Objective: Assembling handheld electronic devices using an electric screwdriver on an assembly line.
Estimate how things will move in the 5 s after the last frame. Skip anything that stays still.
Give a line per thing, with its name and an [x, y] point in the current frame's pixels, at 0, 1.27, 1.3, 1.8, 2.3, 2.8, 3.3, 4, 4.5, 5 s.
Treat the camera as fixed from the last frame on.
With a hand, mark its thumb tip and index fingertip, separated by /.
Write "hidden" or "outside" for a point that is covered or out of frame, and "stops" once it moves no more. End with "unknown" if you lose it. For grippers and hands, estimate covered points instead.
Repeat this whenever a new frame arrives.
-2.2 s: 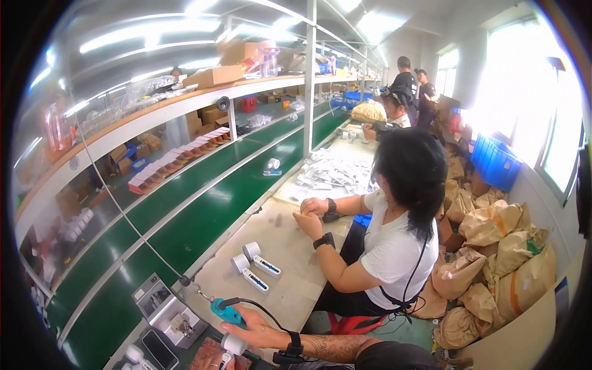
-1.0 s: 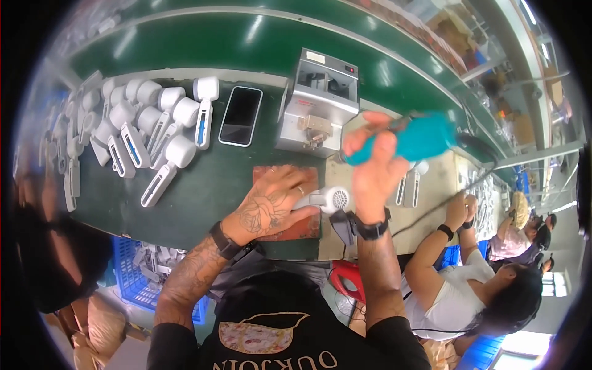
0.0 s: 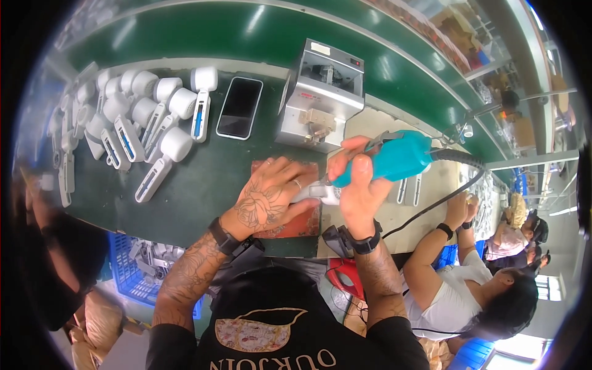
teal electric screwdriver: [387, 160] [398, 140] [406, 153] [388, 185] [385, 177] [435, 236] [423, 243] [414, 260] [381, 207] [434, 224]
white handheld fan: [316, 192] [319, 190] [322, 191] [313, 191] [318, 192] [77, 156] [112, 173] stops
white handheld fan: [402, 190] [402, 190] [402, 190] [402, 190] [402, 190] [402, 190] [402, 190] [402, 190] [388, 192] [337, 192]
left hand: [312, 204]/[316, 177] [305, 197]/[314, 173] [306, 196]/[315, 173] [307, 200]/[316, 178] [306, 206]/[316, 180] [96, 185]/[82, 177] [100, 164]/[86, 161] [403, 179]/[395, 163] [369, 200]/[366, 187] [318, 202]/[324, 188]
right hand: [362, 155]/[347, 143] [364, 126]/[349, 124] [373, 140]/[356, 134] [362, 184]/[348, 169] [361, 174]/[350, 171] [446, 233]/[422, 212] [420, 245]/[404, 221] [392, 261]/[389, 238] [369, 216]/[375, 201] [422, 228]/[401, 190]

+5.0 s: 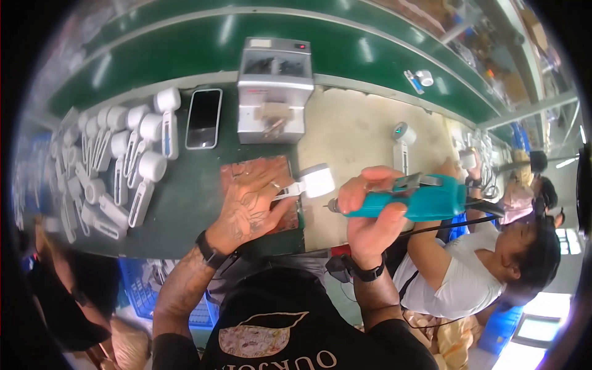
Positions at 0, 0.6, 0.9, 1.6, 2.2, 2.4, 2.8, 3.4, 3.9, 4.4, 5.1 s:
teal electric screwdriver: [407, 200] [251, 89] [219, 100] [257, 144] [244, 91] [228, 94] [266, 182] [323, 156] [471, 218] [428, 188] [417, 194]
white handheld fan: [305, 185] [275, 184] [273, 185] [276, 186] [277, 182] [273, 186] [276, 184] [290, 193] [301, 200] [300, 196] [304, 203]
left hand: [289, 199]/[291, 184] [281, 196]/[281, 172] [281, 196]/[281, 171] [283, 195]/[278, 170] [282, 195]/[279, 171] [279, 194]/[280, 169] [277, 190]/[278, 171] [262, 193]/[257, 173] [274, 212]/[276, 193] [277, 206]/[277, 185] [280, 211]/[281, 190]
right hand: [389, 208]/[363, 169] [289, 78]/[279, 81] [272, 95]/[268, 97] [298, 138]/[293, 137] [284, 86]/[279, 88] [273, 89]/[269, 91] [316, 156]/[305, 143] [264, 168]/[270, 167] [351, 168]/[349, 159] [335, 164]/[346, 147] [326, 170]/[337, 149]

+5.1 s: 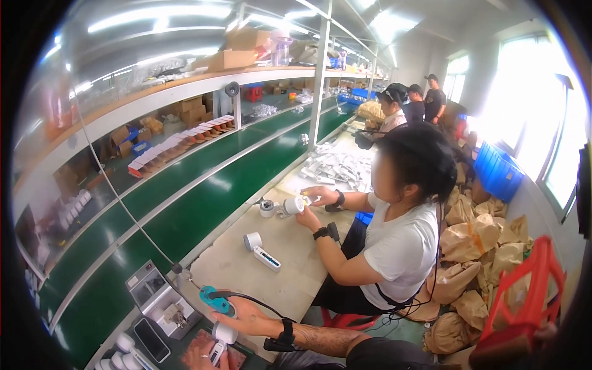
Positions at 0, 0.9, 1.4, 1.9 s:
teal electric screwdriver: [217, 301] [194, 318] stops
white handheld fan: [221, 340] [227, 343] [255, 362] hidden
left hand: [224, 353]/[212, 343] [221, 354]/[215, 348] outside/[235, 365] outside
right hand: [214, 316]/[213, 298] [254, 341]/[253, 334] [261, 347]/[260, 338] [258, 341]/[260, 337]

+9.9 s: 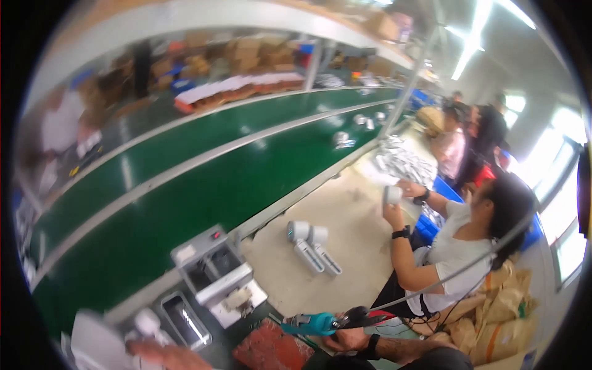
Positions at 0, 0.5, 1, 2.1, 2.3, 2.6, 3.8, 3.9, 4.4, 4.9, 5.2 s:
teal electric screwdriver: [310, 325] [310, 325] [310, 325] [392, 301] [379, 296] [358, 300] [273, 330] [284, 332] [277, 336] [256, 325] [245, 326]
white handheld fan: [102, 344] [175, 330] hidden hidden hidden hidden hidden hidden hidden hidden hidden
white handheld fan: [303, 244] [303, 244] hidden [297, 236] [299, 240] [301, 307] [279, 320] [281, 320] [279, 323] stops
left hand: outside/[146, 346] [197, 353]/[171, 339] [92, 363]/[89, 363] [310, 243]/[292, 246] [304, 256]/[292, 257] [300, 329]/[292, 321] [279, 336]/[264, 322] [280, 335]/[265, 321] [282, 336]/[267, 323] [278, 336]/[264, 322] [277, 337]/[265, 323]
right hand: [326, 338]/[325, 329] [326, 330]/[329, 327] [324, 331]/[326, 329] [360, 311]/[359, 289] [348, 306]/[348, 284] [332, 306]/[328, 280] [261, 300]/[249, 293] [276, 304]/[260, 292] [269, 312]/[265, 307] [243, 292]/[237, 287] [236, 293]/[231, 290]

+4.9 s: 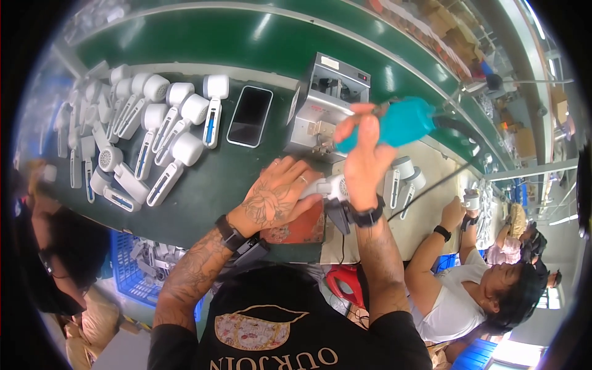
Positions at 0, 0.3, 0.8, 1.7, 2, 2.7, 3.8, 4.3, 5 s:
teal electric screwdriver: [390, 125] [375, 118] [389, 175] [370, 187] [375, 201] [343, 194] [374, 228] [361, 240] [366, 206]
white handheld fan: [397, 179] [397, 179] [397, 179] [397, 179] [397, 179] [397, 179] [397, 179] [387, 169] [352, 194]
left hand: [315, 197]/[318, 174] [314, 197]/[319, 176] [311, 195]/[317, 176] [307, 210]/[312, 195] [295, 208]/[296, 185] [149, 175]/[133, 159] [149, 87]/[149, 71] [385, 177]/[373, 163] [336, 204]/[340, 193]
right hand: [367, 116]/[353, 115] [356, 113]/[344, 113] [371, 173]/[353, 159] [368, 192]/[368, 182] [375, 209]/[375, 199] [342, 205]/[347, 193] [358, 232]/[360, 214] [360, 254]/[370, 236] [363, 216]/[366, 204]

